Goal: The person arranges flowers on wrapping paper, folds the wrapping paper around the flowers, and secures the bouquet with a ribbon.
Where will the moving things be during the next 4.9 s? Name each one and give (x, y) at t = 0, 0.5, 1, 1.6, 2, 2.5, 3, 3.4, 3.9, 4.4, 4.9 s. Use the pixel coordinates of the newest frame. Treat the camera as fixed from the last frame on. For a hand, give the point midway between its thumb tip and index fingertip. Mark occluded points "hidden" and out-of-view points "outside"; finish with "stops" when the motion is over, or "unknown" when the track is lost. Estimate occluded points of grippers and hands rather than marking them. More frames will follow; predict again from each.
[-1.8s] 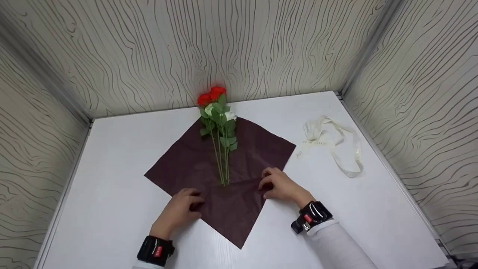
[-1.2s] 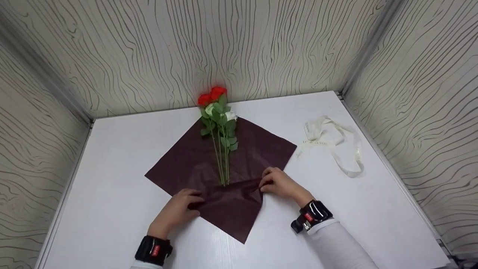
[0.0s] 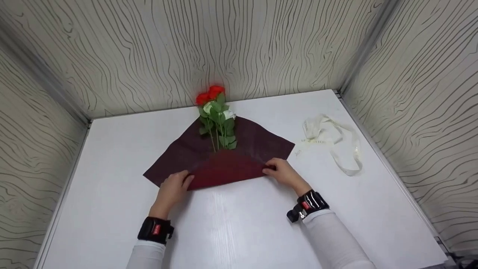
left hand: (199, 185) (201, 176) (217, 194) (218, 193) (220, 199) (221, 199) (227, 203) (231, 204) (231, 205) unknown
right hand: (269, 176) (267, 171) (268, 171) (265, 171) (268, 175) (248, 192) (243, 198) (239, 200) (247, 200) (280, 195) (251, 192)

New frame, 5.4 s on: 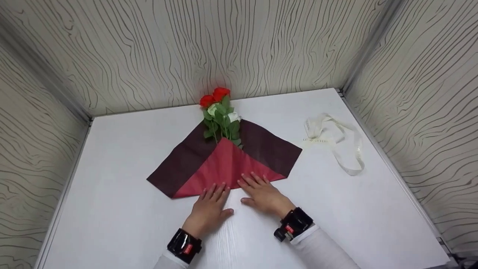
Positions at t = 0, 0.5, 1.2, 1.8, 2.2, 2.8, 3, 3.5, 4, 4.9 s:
left hand: (236, 205) (209, 211) (204, 208) (230, 205) (229, 206) (229, 205) (229, 204) (228, 199) (194, 187) (184, 187)

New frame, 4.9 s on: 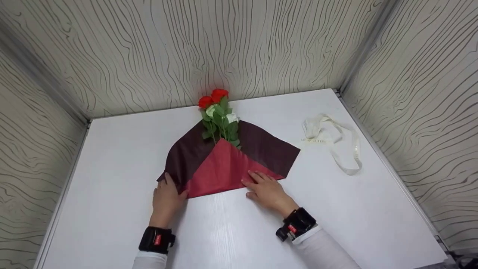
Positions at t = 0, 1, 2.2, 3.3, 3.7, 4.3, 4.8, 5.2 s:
maroon and red wrapping paper: (228, 161) (241, 156) (244, 154) stops
left hand: (183, 188) (226, 181) (232, 195) (234, 197) (236, 198) stops
right hand: (251, 194) (251, 194) (251, 195) (264, 187) (265, 188) (267, 187) (268, 176) (249, 177)

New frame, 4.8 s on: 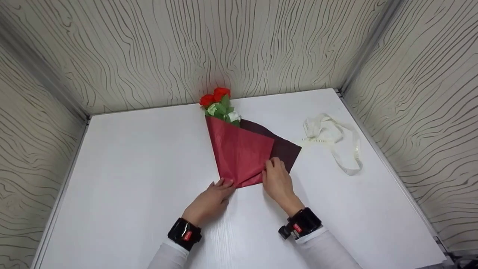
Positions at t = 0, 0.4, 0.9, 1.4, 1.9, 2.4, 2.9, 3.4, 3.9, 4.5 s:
maroon and red wrapping paper: (246, 152) (246, 152) (246, 158) (246, 165) stops
bunch of red and white roses: (221, 112) (221, 112) (220, 117) (220, 123) stops
left hand: (238, 198) (238, 198) (235, 206) (235, 200) (229, 177) (226, 177) (226, 181) (218, 165) (214, 159) (216, 159)
right hand: (269, 175) (250, 176) (248, 184) (245, 189) (243, 188) stops

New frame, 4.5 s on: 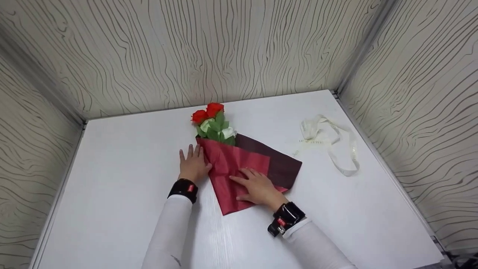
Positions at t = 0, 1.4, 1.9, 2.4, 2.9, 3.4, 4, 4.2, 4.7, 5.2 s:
left hand: (213, 162) (224, 204) (226, 205) (227, 206) (225, 196) (211, 169) (211, 163) stops

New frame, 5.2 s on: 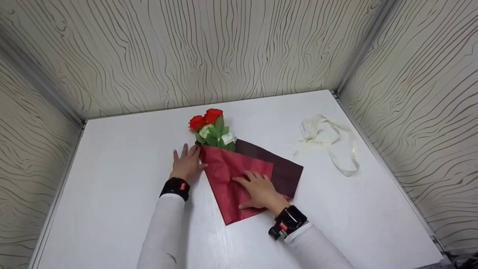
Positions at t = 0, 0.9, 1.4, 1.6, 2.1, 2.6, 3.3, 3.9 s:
maroon and red wrapping paper: (243, 179) (243, 178) (243, 178) (243, 178) (243, 178) (243, 177) (241, 171) (240, 168)
left hand: (209, 163) (213, 175) (217, 185) (218, 185) (224, 201) (226, 202) (227, 197) (230, 197)

